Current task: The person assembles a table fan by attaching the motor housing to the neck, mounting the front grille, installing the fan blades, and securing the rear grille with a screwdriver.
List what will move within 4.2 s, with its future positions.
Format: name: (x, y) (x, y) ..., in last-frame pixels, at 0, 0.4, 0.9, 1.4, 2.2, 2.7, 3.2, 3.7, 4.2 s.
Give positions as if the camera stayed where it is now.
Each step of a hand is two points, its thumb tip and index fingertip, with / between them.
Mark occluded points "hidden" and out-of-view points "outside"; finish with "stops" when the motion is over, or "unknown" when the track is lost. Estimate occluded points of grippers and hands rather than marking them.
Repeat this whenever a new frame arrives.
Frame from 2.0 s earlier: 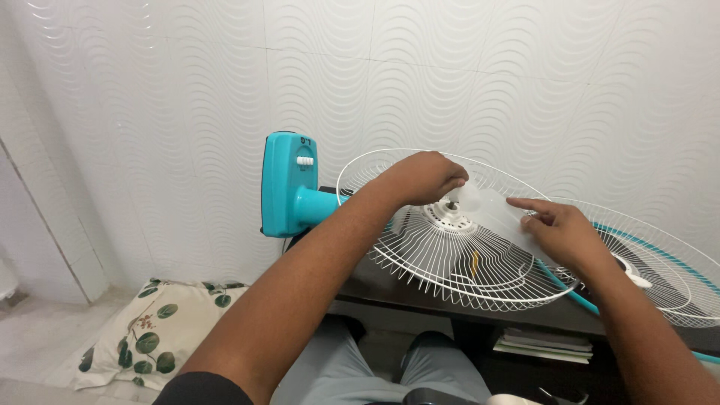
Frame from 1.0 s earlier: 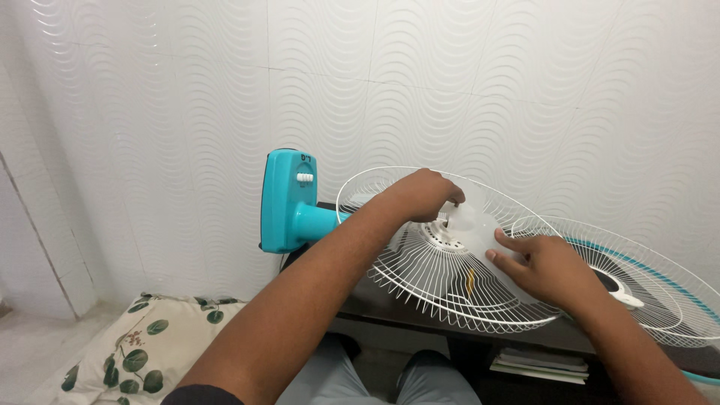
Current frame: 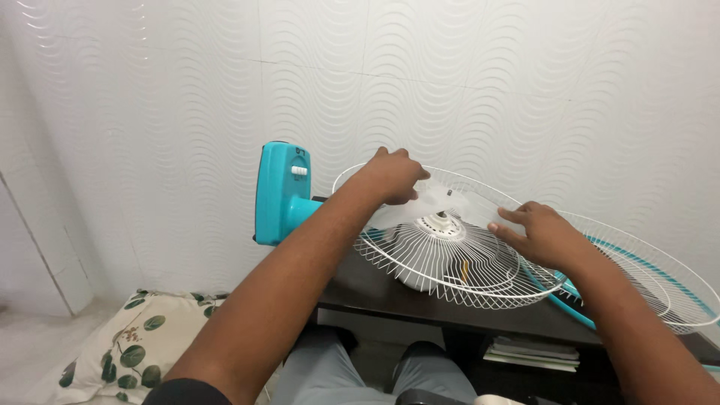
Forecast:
teal table fan with white rear grille: (315, 211) (356, 224) (352, 225) (354, 225) (352, 223) (357, 221) (380, 224) (388, 210) (380, 209)
left hand: (413, 200)/(427, 178) (367, 162)/(362, 171) (336, 154)/(343, 163) (340, 157)/(341, 165) (326, 157)/(334, 158) (332, 163)/(343, 176) (334, 189)/(342, 192) (326, 190)/(335, 186) (317, 196)/(327, 190)
right hand: (492, 227)/(502, 214) (498, 244)/(511, 231) (511, 212)/(511, 214) (489, 231)/(497, 208) (630, 170)/(574, 173) outside/(637, 214) (632, 290)/(637, 293) (577, 265)/(557, 264) (534, 260)/(541, 247)

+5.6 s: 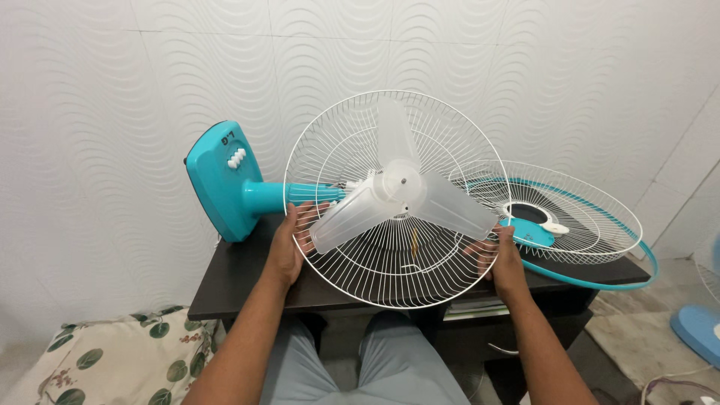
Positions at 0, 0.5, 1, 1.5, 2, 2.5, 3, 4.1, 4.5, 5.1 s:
teal table fan with white rear grille: (309, 196) (312, 197) (310, 196) (311, 197) (309, 196) (306, 198) (303, 194) (296, 198) stops
white blade lock cap: (555, 227) (555, 227) (556, 227) (557, 226) (444, 168) (394, 179) (388, 178) (396, 182) (396, 179) (398, 186)
left hand: (288, 204)/(314, 201) (294, 211)/(306, 213) (290, 209)/(302, 214) (288, 210)/(300, 216) (287, 210)/(301, 217) (280, 210)/(299, 215) (281, 209)/(299, 215) (289, 213)/(296, 211) (289, 212)/(293, 204) (287, 212)/(293, 205)
right hand: (513, 226)/(487, 222) (517, 232)/(500, 224) (564, 219)/(561, 208) (556, 235)/(555, 227) (438, 183)/(453, 156) (406, 193)/(407, 172) (391, 189)/(386, 177) (391, 191)/(404, 171) (397, 189)/(411, 172) (393, 195)/(411, 182)

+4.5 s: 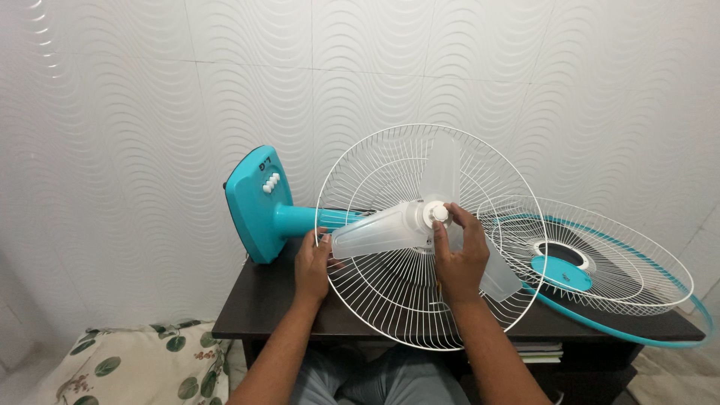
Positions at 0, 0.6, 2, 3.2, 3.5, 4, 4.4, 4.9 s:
left hand: (325, 236)/(328, 228) (323, 236)/(328, 229) (424, 220)/(416, 202) (425, 225)/(411, 185) (423, 232)/(432, 203) (416, 234)/(426, 199) (417, 238)/(416, 203) (419, 238)/(417, 205)

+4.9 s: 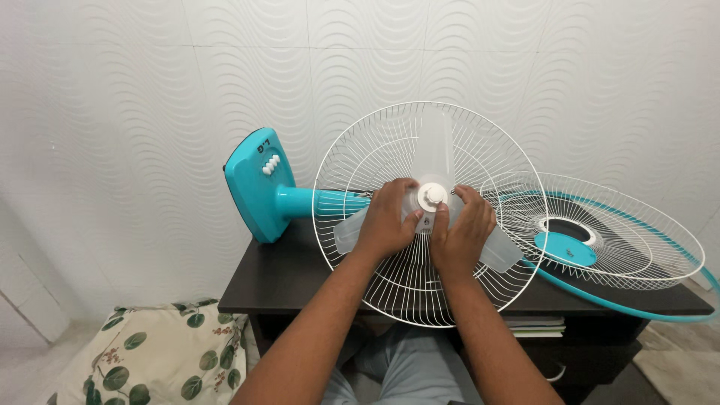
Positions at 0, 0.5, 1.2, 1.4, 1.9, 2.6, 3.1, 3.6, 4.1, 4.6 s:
left hand: (419, 215)/(417, 182) (421, 210)/(422, 185) (426, 211)/(423, 187) (427, 210)/(415, 187) (425, 220)/(427, 184) (432, 224)/(423, 192) (435, 221)/(419, 187) (434, 217)/(434, 188) (435, 214)/(431, 192) (442, 211)/(434, 192)
right hand: (440, 203)/(459, 189) (444, 201)/(460, 186) (424, 203)/(460, 188) (424, 203)/(460, 187) (432, 203)/(459, 188) (442, 207)/(460, 192) (440, 205)/(461, 191) (444, 208)/(462, 192) (449, 212)/(467, 196) (452, 211)/(468, 199)

